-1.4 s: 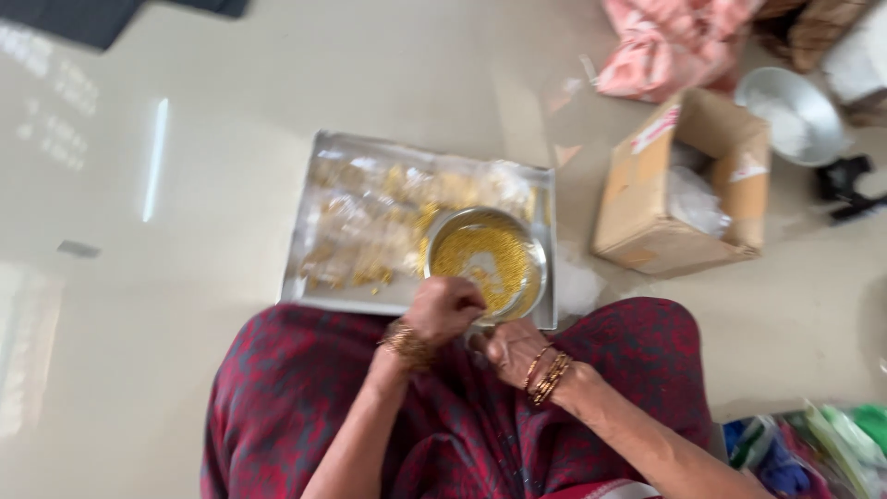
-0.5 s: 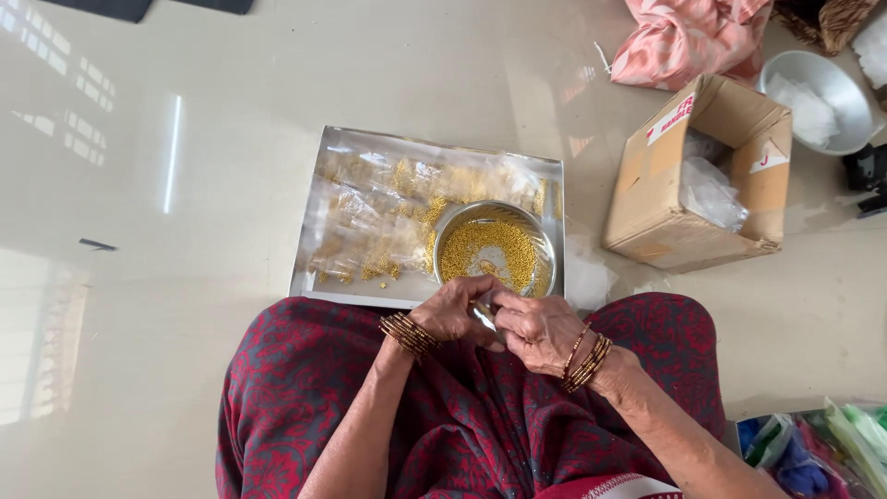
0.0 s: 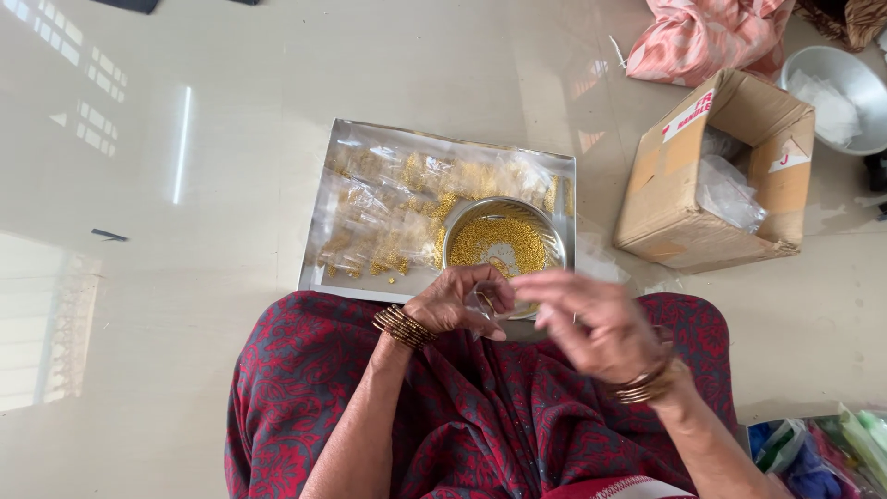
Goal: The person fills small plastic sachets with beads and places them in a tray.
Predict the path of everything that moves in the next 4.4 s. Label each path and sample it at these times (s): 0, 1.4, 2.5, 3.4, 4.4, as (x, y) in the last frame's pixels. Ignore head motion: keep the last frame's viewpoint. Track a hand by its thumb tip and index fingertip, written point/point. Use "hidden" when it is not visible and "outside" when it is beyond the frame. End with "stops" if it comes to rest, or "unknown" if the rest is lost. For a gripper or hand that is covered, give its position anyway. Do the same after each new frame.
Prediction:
clear plastic sachet with gold beads: (484, 301) (462, 266) (490, 280) (495, 272) (490, 262)
left hand: (500, 340)/(506, 303) (447, 267)/(455, 254) (502, 314)/(499, 274) (517, 309)/(516, 268) (496, 252)/(504, 246)
right hand: (542, 311)/(519, 294) (494, 312)/(508, 269) (512, 264)/(510, 263) (521, 259)/(526, 255) (525, 294)/(531, 296)

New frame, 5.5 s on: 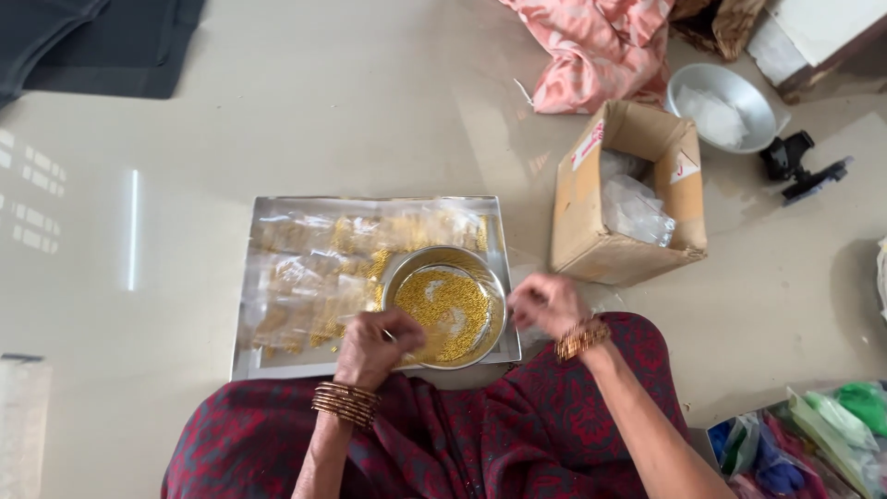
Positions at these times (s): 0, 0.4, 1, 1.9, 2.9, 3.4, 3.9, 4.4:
clear plastic sachet with gold beads: (420, 344) (459, 219) (450, 231) hidden hidden hidden hidden hidden
empty clear plastic sachet: hidden hidden hidden (497, 325) (442, 366) (459, 338) (438, 340) (439, 354)
left hand: (425, 347)/(426, 343) (462, 207)/(456, 207) (446, 245)/(442, 235) (465, 342)/(475, 332) (416, 339)/(428, 352) (421, 347)/(437, 349) (434, 341)/(426, 352) (443, 365)/(431, 371)
right hand: (512, 295)/(513, 301) (517, 269)/(518, 248) (512, 271)/(515, 258) (521, 302)/(525, 286) (470, 351)/(466, 350) (485, 315)/(488, 316) (448, 339)/(455, 330) (449, 345)/(447, 334)

